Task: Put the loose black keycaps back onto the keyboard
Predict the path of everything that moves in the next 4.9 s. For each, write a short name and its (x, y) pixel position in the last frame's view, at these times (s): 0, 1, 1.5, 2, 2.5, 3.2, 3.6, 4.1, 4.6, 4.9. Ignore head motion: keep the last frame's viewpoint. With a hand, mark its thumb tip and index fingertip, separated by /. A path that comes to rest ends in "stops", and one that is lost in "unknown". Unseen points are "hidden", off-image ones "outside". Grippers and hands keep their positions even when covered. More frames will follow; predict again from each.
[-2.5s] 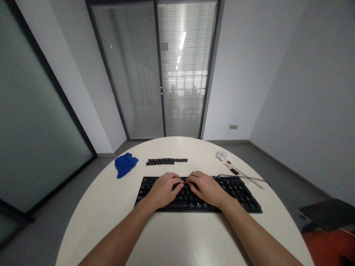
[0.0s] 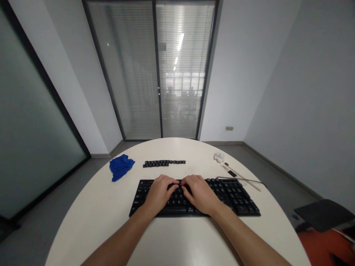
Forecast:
black keycap: (167, 165) (167, 165) (167, 165) (171, 167) (173, 175) (175, 183) stops
left hand: (177, 185)/(179, 183) (178, 186)/(181, 190) (166, 170)/(169, 166) (169, 167)/(172, 169) (174, 172)/(174, 167) (175, 186)/(179, 183) (172, 184)/(177, 182) (170, 184)/(174, 182) stops
right hand: (184, 187)/(182, 187) (184, 187)/(183, 189) (184, 188)/(183, 188) (185, 188)/(183, 189) (182, 187)/(180, 183) (178, 185)/(175, 183) (178, 185)/(174, 183) (183, 184)/(177, 182) (181, 187)/(173, 184) (180, 188)/(174, 185)

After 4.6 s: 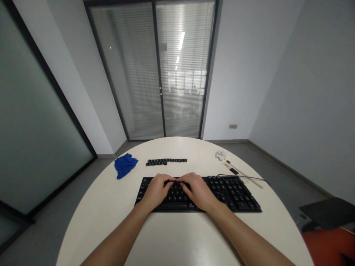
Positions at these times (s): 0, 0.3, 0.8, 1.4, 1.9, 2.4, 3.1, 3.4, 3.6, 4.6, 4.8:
black keycap: (166, 163) (166, 163) (166, 163) (166, 163) (166, 163) (171, 167) (171, 178) (168, 181) (168, 183) stops
left hand: (172, 183)/(176, 181) (171, 183)/(175, 180) (172, 184)/(177, 183) (169, 178)/(172, 175) (164, 164)/(168, 160) (170, 169)/(176, 165) (170, 180)/(175, 177) (167, 182)/(170, 180) (169, 184)/(172, 180) (169, 184)/(173, 183) (169, 185)/(173, 183)
right hand: (182, 184)/(174, 181) (182, 185)/(176, 182) (181, 185)/(174, 183) (182, 186)/(178, 185) (183, 186)/(180, 187) (183, 186)/(180, 186) (182, 189)/(173, 180) (181, 188)/(174, 185) stops

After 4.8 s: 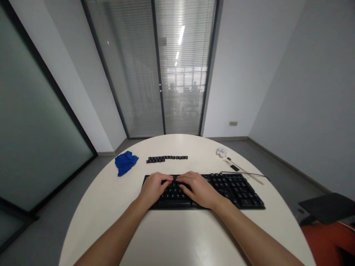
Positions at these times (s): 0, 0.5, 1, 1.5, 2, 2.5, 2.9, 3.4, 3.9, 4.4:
right hand: (181, 186)/(174, 182) (181, 186)/(174, 182) (181, 186)/(175, 182) (178, 191)/(173, 183) (177, 192)/(172, 180) stops

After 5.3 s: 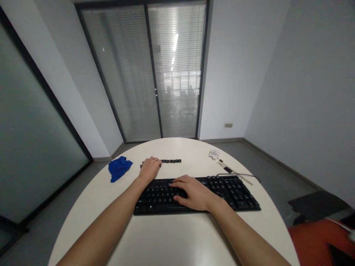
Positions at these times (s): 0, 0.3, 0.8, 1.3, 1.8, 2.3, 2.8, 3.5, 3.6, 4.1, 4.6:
black keycap: (160, 165) (162, 173) (163, 183) (164, 186) (165, 188) hidden hidden hidden hidden hidden hidden
black keycap: (153, 165) (153, 165) (153, 165) (153, 165) (153, 165) (153, 165) (153, 165) (155, 165) (156, 165) (160, 171) (157, 184)
left hand: (159, 166)/(162, 165) (162, 175)/(165, 172) (162, 185)/(166, 183) (162, 186)/(167, 185) (163, 189)/(169, 189) (162, 187)/(168, 184) (156, 181)/(160, 173) (154, 167)/(157, 164) (154, 167)/(158, 165) (159, 172)/(163, 170) (157, 187)/(161, 183)
right hand: (176, 198)/(169, 186) (176, 198)/(169, 186) (175, 198)/(169, 187) (174, 201)/(168, 191) (174, 201)/(169, 191) (174, 201)/(168, 190) (169, 205)/(165, 188) (166, 207)/(163, 188) stops

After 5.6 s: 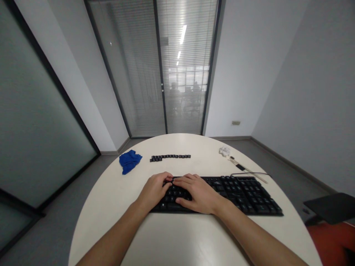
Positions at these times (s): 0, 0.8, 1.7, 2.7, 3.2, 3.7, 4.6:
black keycap: (161, 160) (161, 160) (161, 160) (165, 160) (165, 175) (166, 179) (167, 181)
left hand: (170, 184)/(174, 180) (170, 184)/(174, 183) (154, 167)/(155, 163) (164, 161)/(167, 160) (162, 176)/(167, 174) (164, 181)/(168, 179) (165, 183)/(172, 184)
right hand: (177, 202)/(172, 185) (178, 202)/(171, 185) (173, 204)/(170, 183) (171, 206)/(170, 183) (171, 205)/(170, 184) (174, 202)/(171, 185) (174, 203)/(170, 184)

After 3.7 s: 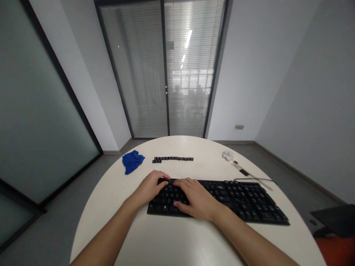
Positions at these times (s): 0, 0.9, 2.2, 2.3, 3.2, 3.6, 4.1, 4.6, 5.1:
black keycap: (160, 162) (160, 162) (160, 162) (160, 162) (161, 161) (164, 163) (163, 181) (163, 182) (166, 183)
left hand: (167, 182)/(170, 180) (167, 185)/(174, 186) (169, 188)/(171, 189) (169, 188)/(171, 190) (159, 162)/(163, 160) (163, 165)/(166, 163) (163, 182)/(166, 180) (162, 183)/(166, 182) (165, 185)/(169, 187)

